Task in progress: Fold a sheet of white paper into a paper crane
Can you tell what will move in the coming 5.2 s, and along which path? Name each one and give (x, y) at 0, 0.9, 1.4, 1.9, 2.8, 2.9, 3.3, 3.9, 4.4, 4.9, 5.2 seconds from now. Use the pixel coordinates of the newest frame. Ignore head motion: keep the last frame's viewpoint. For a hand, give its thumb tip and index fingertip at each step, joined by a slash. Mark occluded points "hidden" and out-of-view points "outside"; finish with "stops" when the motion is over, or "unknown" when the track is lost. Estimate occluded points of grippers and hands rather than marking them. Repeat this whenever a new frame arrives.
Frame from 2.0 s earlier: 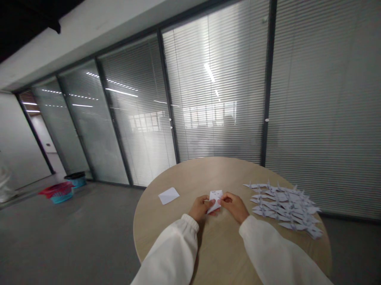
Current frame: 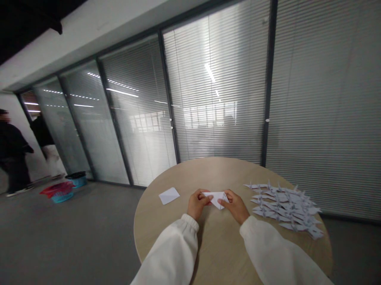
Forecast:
left hand: (214, 197)/(210, 194) (212, 195)/(212, 197) (210, 194)/(212, 196) (210, 192)/(210, 197) (213, 195)/(213, 201) (213, 195)/(212, 201) (211, 193)/(210, 203) (214, 197)/(210, 202) (215, 196)/(213, 199) (215, 198)/(213, 203) (215, 197)/(214, 204)
right hand: (219, 200)/(220, 196) (218, 205)/(219, 202) (218, 205)/(219, 204) (217, 205)/(217, 203) (216, 203)/(219, 199) (216, 204)/(219, 200) (215, 203)/(218, 200) (215, 205)/(217, 201) (216, 205)/(218, 203) (216, 205)/(215, 203) (217, 202)/(216, 199)

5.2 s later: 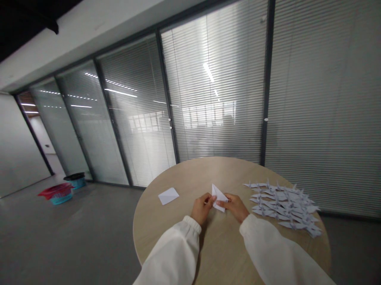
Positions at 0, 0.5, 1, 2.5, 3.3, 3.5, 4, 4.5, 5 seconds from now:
white folded paper with printed text: (218, 199) (218, 200) (220, 205) (223, 208) (221, 203) (219, 203) (217, 206) (218, 202) (214, 200)
left hand: (215, 197)/(215, 205) (216, 198)/(214, 205) (217, 200)/(215, 208) (218, 202)/(218, 209) (217, 207)/(221, 195) (215, 202)/(218, 195) (215, 199)/(217, 200) (216, 201)/(219, 199) (209, 192)/(210, 198)
right hand: (217, 202)/(216, 199) (217, 204)/(215, 202) (218, 199)/(218, 199) (228, 190)/(225, 196) (228, 189)/(225, 194) (226, 189)/(224, 195) (216, 200)/(220, 198) (218, 202)/(220, 198) (219, 199)/(217, 196)

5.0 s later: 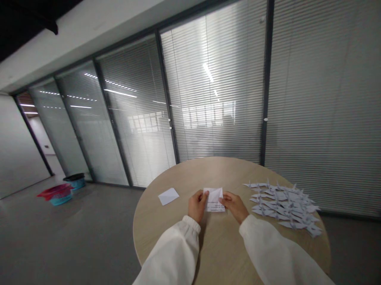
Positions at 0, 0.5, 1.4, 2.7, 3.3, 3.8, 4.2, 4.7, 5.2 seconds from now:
white folded paper with printed text: (214, 200) (216, 202) (212, 205) (211, 208) (212, 206) (214, 209) stops
right hand: (219, 199)/(217, 196) (221, 195)/(220, 189) (220, 200)/(214, 196) (217, 207)/(210, 205) (217, 199)/(216, 198) (216, 203)/(215, 207) stops

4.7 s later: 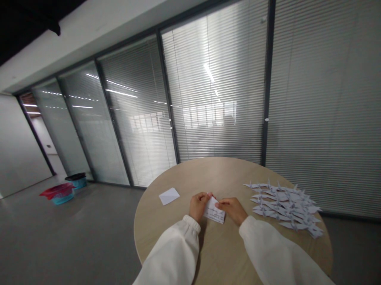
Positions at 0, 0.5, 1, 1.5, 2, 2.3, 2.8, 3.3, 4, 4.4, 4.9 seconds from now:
white folded paper with printed text: (214, 211) (213, 211) (213, 212) (214, 213) (214, 213) (216, 215) (213, 210) (213, 210) (214, 207) (213, 205) (217, 203)
left hand: (212, 194)/(214, 200) (210, 192)/(212, 200) (209, 192)/(211, 202) (216, 200)/(212, 204) (217, 200)/(212, 203) (219, 202)/(215, 204) (215, 198)/(212, 201) (215, 197)/(212, 200) (209, 192)/(208, 200) (205, 189)/(209, 196) (208, 191)/(210, 200)
right hand: (216, 204)/(215, 209) (214, 206)/(214, 210) (214, 206)/(214, 212) (215, 206)/(216, 212) (215, 204)/(216, 212) (216, 206)/(217, 212) (216, 204)/(216, 209) (215, 203)/(215, 208) (218, 200)/(220, 207) (219, 199)/(219, 205) (223, 195)/(224, 200)

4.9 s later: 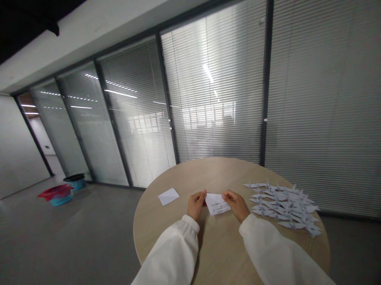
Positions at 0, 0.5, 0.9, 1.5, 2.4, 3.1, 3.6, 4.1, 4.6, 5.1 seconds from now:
white folded paper with printed text: (217, 203) (216, 212) (214, 204) (210, 199) (215, 201) (216, 200) (218, 200) (216, 200) stops
left hand: (207, 191)/(209, 200) (217, 201)/(215, 203) (214, 199)/(214, 205) (210, 195)/(213, 199) (218, 202)/(220, 203) (219, 205)/(219, 205) (221, 209)/(218, 208) (212, 196)/(210, 194) (211, 194)/(209, 196) (207, 191)/(208, 197)
right hand: (223, 195)/(223, 200) (220, 199)/(218, 202) (221, 200)/(214, 193) (215, 208)/(213, 206) (219, 202)/(221, 203) (220, 201)/(224, 195) (219, 200)/(219, 200) (218, 201)/(216, 199) (216, 204)/(215, 204) (216, 204)/(215, 203)

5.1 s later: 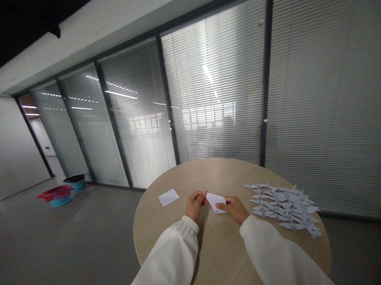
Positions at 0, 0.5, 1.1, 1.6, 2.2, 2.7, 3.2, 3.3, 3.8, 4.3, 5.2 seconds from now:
left hand: (207, 192)/(207, 197) (204, 190)/(207, 198) (212, 195)/(212, 201) (212, 196)/(212, 203) (214, 197)/(210, 207) (213, 196)/(212, 205) (213, 196)/(212, 204) (213, 196)/(211, 205) (210, 195)/(208, 204) (216, 200)/(214, 196) (209, 194)/(211, 198)
right hand: (216, 205)/(215, 204) (215, 208)/(214, 209) (214, 208)/(216, 210) (214, 209)/(216, 213) (214, 209)/(215, 213) (215, 206)/(215, 208) (216, 203)/(214, 205) (217, 201)/(215, 204) (219, 197)/(215, 200) (221, 195)/(220, 200) (220, 197)/(217, 202)

